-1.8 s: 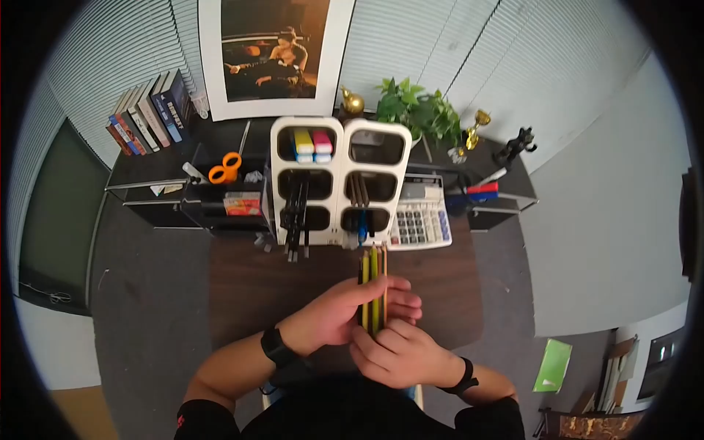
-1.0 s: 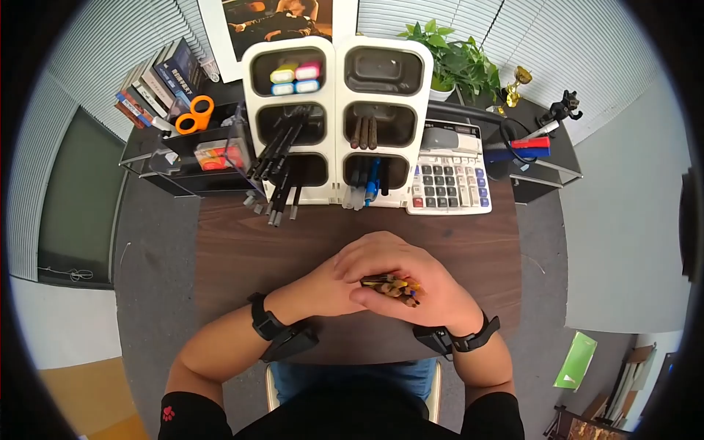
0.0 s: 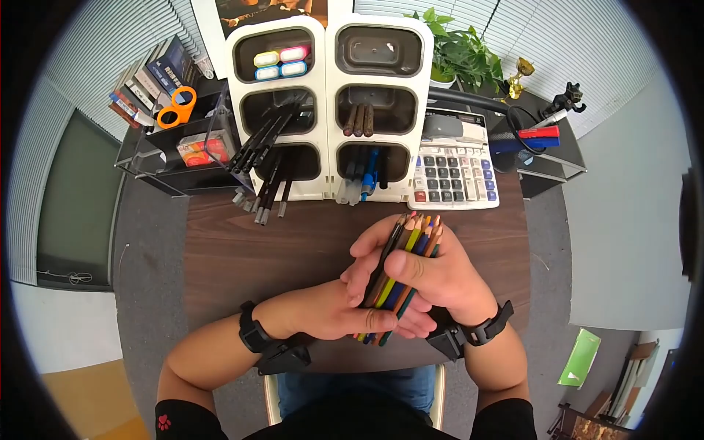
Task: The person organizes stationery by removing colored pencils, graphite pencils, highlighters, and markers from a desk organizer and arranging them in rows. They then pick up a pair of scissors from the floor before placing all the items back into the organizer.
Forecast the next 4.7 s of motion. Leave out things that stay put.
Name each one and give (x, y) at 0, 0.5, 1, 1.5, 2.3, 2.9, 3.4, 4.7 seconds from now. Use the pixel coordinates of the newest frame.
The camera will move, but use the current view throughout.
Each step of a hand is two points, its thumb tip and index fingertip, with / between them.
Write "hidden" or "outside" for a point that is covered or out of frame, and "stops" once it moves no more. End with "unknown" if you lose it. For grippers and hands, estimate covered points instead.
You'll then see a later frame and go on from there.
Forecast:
bunch of colored pencils: (398, 275) (395, 271) (394, 256) (392, 258) (388, 251) (381, 246) (375, 244) (384, 240)
brown colored pencil: (410, 282) (409, 275) (410, 269) (411, 274) (409, 271) (396, 279) (394, 280) (409, 269)
dark green colored pencil: (410, 295) (414, 283) (420, 264) (419, 267) (410, 252) (403, 241) (398, 240) (413, 241)
left hand: (399, 320)/(422, 270) (396, 302)/(426, 294) (391, 285)/(414, 283) (393, 297)/(417, 287) (392, 285)/(409, 285) (390, 278)/(406, 281) (386, 272)/(404, 267) (391, 277)/(404, 264)
right hand: (384, 262)/(358, 247) (375, 247)/(353, 232) (387, 228)/(369, 221) (380, 238)/(364, 224) (379, 240)/(369, 227) (384, 217)/(368, 208) (380, 219)/(372, 224) (402, 214)/(389, 204)

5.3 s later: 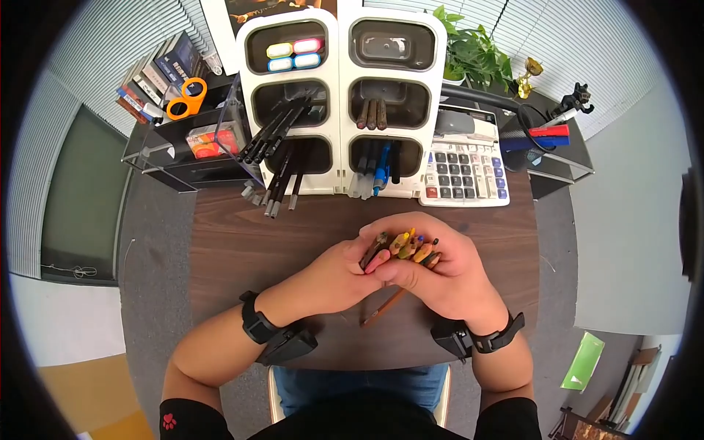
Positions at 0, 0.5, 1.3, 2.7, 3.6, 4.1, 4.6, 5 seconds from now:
bunch of colored pencils: (399, 252) (404, 249) (406, 243) stops
dark green colored pencil: (429, 262) (432, 257) (433, 248) stops
right hand: (376, 276)/(368, 232) (377, 275)/(371, 231) (382, 263)/(371, 223) (384, 256)/(376, 220) stops

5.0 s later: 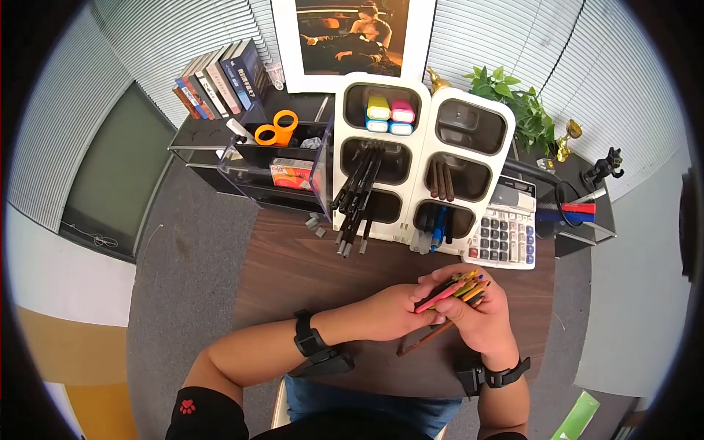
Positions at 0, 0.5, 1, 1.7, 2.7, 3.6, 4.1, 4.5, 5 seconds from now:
left hand: (440, 318)/(443, 292) (440, 319)/(443, 291) (439, 320)/(445, 287) (437, 321)/(441, 284) (441, 318)/(444, 291) (432, 320)/(442, 278) (435, 319)/(439, 282) (426, 319)/(442, 295) (426, 317)/(442, 291)

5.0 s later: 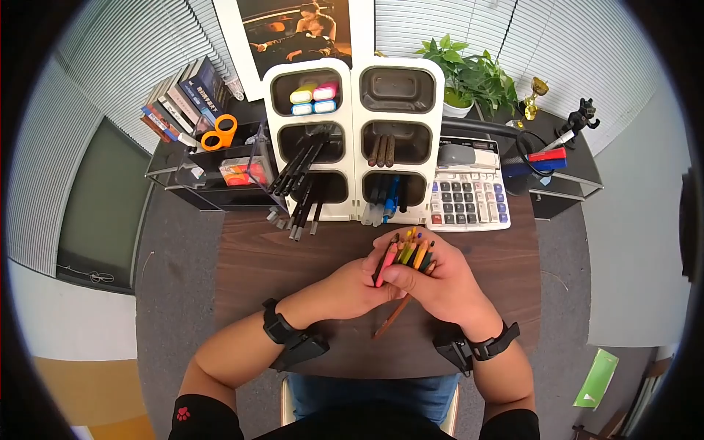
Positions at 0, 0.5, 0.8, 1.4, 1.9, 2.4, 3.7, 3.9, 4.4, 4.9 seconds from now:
bunch of colored pencils: (403, 257) (405, 257) (406, 255) (407, 255) (406, 254) (406, 255) (404, 252) (405, 256) (418, 250) (419, 247)
brown colored pencil: (400, 306) (401, 306) (400, 306) (400, 303) (401, 304) (399, 306) (410, 290) stops
left hand: (397, 293)/(409, 263) (402, 294)/(408, 252) (404, 293)/(407, 252) (400, 291)/(408, 254) (404, 291)/(405, 244) (404, 291)/(405, 247) (398, 283)/(405, 282) (399, 286)/(406, 283) (402, 284)/(399, 220) (398, 272)/(399, 223)
right hand: (384, 275)/(378, 245) (385, 274)/(379, 244) (384, 275)/(378, 245) (384, 271)/(380, 243) (383, 272)/(379, 244) (384, 273)/(378, 243) (403, 246)/(397, 225) (396, 257)/(395, 233) (403, 253)/(403, 222) (399, 254)/(399, 224)

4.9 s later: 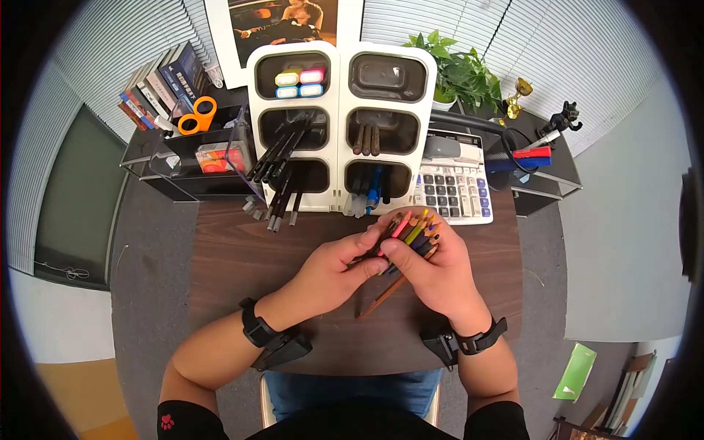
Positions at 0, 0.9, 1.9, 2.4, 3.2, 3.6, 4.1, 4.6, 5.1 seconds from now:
bunch of colored pencils: (404, 240) (401, 243) (401, 241) (397, 242) (395, 242) (395, 239) (393, 243) (383, 250) (373, 242)
brown colored pencil: (396, 284) (397, 287) (399, 288) (395, 290) (401, 295) (402, 294) (401, 294) (395, 296) (405, 270)
dark green colored pencil: (416, 254) (418, 254) (417, 253) (413, 255) (415, 256) (416, 254) (415, 255) (409, 251) (395, 248)
left hand: (381, 266)/(382, 215) (380, 267)/(385, 250) (382, 268)/(386, 244) (384, 275)/(390, 238) (384, 273)/(391, 261) (386, 275)/(389, 260) (383, 270)/(388, 255) (397, 292)/(403, 293) (391, 284)/(398, 277)
right hand: (385, 247)/(385, 215) (383, 251)/(376, 227) (383, 250)/(379, 220) (378, 256)/(372, 227) (381, 257)/(367, 222) (382, 256)/(367, 218) (382, 255)/(368, 215) (381, 236)/(373, 216) (414, 216)/(409, 226)

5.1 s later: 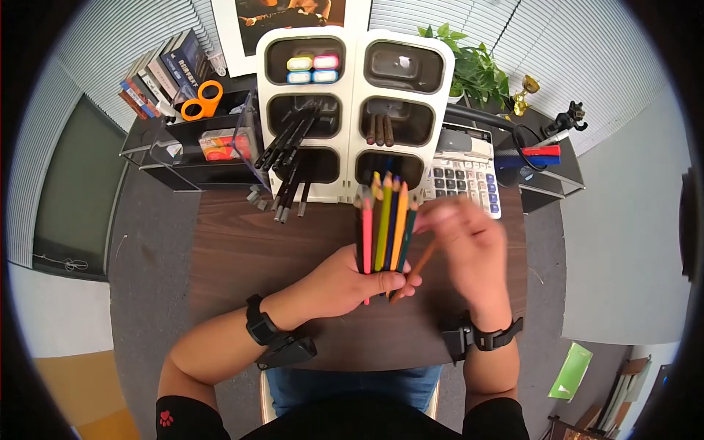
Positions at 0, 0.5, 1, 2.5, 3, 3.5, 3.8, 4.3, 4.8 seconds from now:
bunch of colored pencils: (384, 235) (408, 359) (410, 360) (412, 273) (411, 314) (409, 354) stops
brown colored pencil: (418, 265) (370, 257) (356, 240) (364, 210) (364, 210) (359, 210) (355, 219) (369, 217) (357, 212)
dark green colored pencil: (406, 242) (405, 376) (408, 378) (482, 202) (367, 241) (369, 225) (366, 227) (377, 225) (359, 220)
left hand: (402, 279)/(408, 271) (370, 378)/(377, 373) (372, 378)/(375, 374) (401, 323)/(404, 323) unknown
right hand: (430, 210)/(423, 220) (398, 247)/(394, 217) (406, 238)/(408, 225) (498, 179)/(468, 197) (394, 250)/(386, 224) (406, 239)/(403, 214) (401, 239)/(400, 224) (431, 233)/(437, 225) (419, 230)/(418, 216)

